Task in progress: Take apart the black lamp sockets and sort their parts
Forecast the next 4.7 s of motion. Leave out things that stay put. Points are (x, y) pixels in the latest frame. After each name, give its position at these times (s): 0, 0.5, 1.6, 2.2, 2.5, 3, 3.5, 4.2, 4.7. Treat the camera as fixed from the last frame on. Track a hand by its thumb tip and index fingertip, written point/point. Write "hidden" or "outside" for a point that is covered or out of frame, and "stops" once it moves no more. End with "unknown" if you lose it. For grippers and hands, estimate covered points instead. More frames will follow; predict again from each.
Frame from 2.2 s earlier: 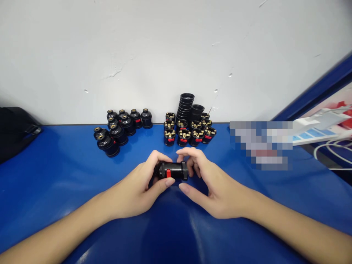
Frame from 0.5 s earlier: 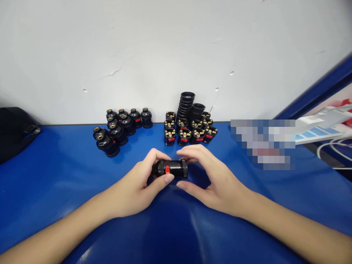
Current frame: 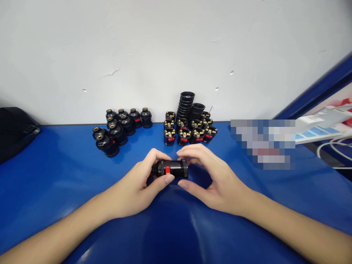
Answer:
black socket body with red switch: (174, 169) (175, 169) (172, 165) (172, 164) (173, 165) (173, 166) (173, 167) (179, 169) (180, 174)
black threaded ring: (185, 169) (185, 169) (187, 167) (198, 139) (212, 103) (199, 104) stops
left hand: (172, 173)/(171, 165) (173, 174)/(172, 165) (168, 160)/(166, 166) (170, 165)/(167, 163) (170, 166)/(167, 163) (170, 168)/(168, 164) (171, 168)/(167, 164) (173, 177)/(171, 167) (172, 176)/(168, 169)
right hand: (180, 179)/(178, 161) (179, 179)/(180, 159) (186, 174)/(181, 167) (198, 147)/(199, 135) (212, 111)/(209, 112) (197, 109)/(196, 108) (199, 109)/(198, 105) (173, 172)/(171, 174) (174, 177)/(175, 181)

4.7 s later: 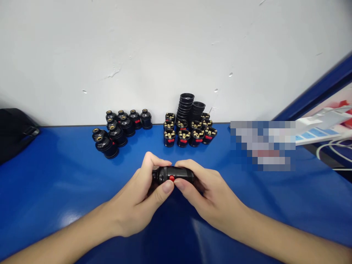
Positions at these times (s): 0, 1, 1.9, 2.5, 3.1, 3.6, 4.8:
black socket body with red switch: (179, 176) (175, 184) (174, 181) (172, 179) (176, 169) (177, 168) (155, 151)
black domed socket cap: (160, 175) (160, 183) (159, 179) (159, 178) (147, 160) (159, 153) (191, 133)
left hand: (172, 178)/(167, 171) (158, 170)/(154, 193) (157, 162)/(152, 190) (160, 158)/(148, 190) (143, 142)/(147, 179) (158, 153)/(161, 148) (147, 153)/(160, 145)
right hand: (174, 179)/(175, 183) (169, 190)/(171, 192) (172, 192)/(167, 177) (177, 187)/(174, 191) (180, 180)/(184, 175) (181, 176)/(180, 159) (201, 145)/(194, 144)

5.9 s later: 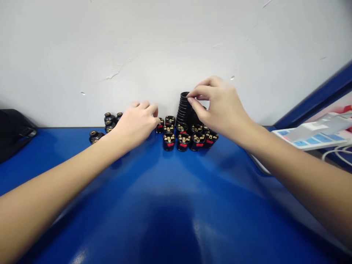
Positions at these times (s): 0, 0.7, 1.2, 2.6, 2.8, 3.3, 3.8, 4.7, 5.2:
assembled black lamp socket: hidden (147, 126) (163, 177) (172, 183) (171, 183) (171, 184) (172, 184) (178, 185) (177, 188)
left hand: (153, 121)/(153, 126) (148, 123)/(147, 120) (170, 169)/(160, 171) (174, 174)/(165, 186) (173, 174)/(165, 186) (174, 173)/(166, 188) (174, 173)/(165, 189) (177, 189)/(179, 175) (178, 195)/(181, 182)
right hand: (190, 101)/(184, 103) (197, 107)/(193, 98) (181, 177)/(172, 173) (180, 195)/(180, 182) (181, 196)/(181, 183) (181, 196)/(180, 180) (180, 196)/(180, 182) (187, 182)/(185, 177) (188, 186)/(183, 185)

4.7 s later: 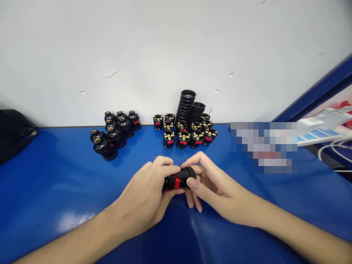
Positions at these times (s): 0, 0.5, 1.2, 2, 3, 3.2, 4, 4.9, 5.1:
assembled black lamp socket: (178, 180) (177, 182) (175, 178) (176, 178) (173, 178) stops
left hand: (178, 184)/(179, 171) (179, 191)/(181, 178) (181, 182)/(175, 179) (182, 184)/(178, 174) (173, 187)/(173, 174) (174, 186)/(172, 170) (178, 183)/(170, 170) (178, 184)/(177, 171) (177, 185)/(175, 171)
right hand: (188, 177)/(185, 173) (188, 182)/(184, 181) (185, 186)/(182, 175) (189, 180)/(179, 165) (187, 185)/(177, 171) (186, 183)/(176, 173) (188, 179)/(180, 169) (186, 185)/(180, 165) (185, 185)/(178, 168)

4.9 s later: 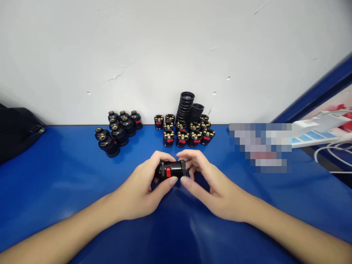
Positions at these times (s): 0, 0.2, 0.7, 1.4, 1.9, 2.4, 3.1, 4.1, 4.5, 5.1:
left hand: (175, 177)/(175, 166) (174, 179)/(173, 166) (174, 177)/(170, 163) (172, 174)/(170, 160) (173, 175)/(170, 162) (172, 174)/(170, 162) (171, 173)/(169, 160) (172, 173)/(171, 161) (174, 172)/(173, 163) (174, 171)/(172, 163)

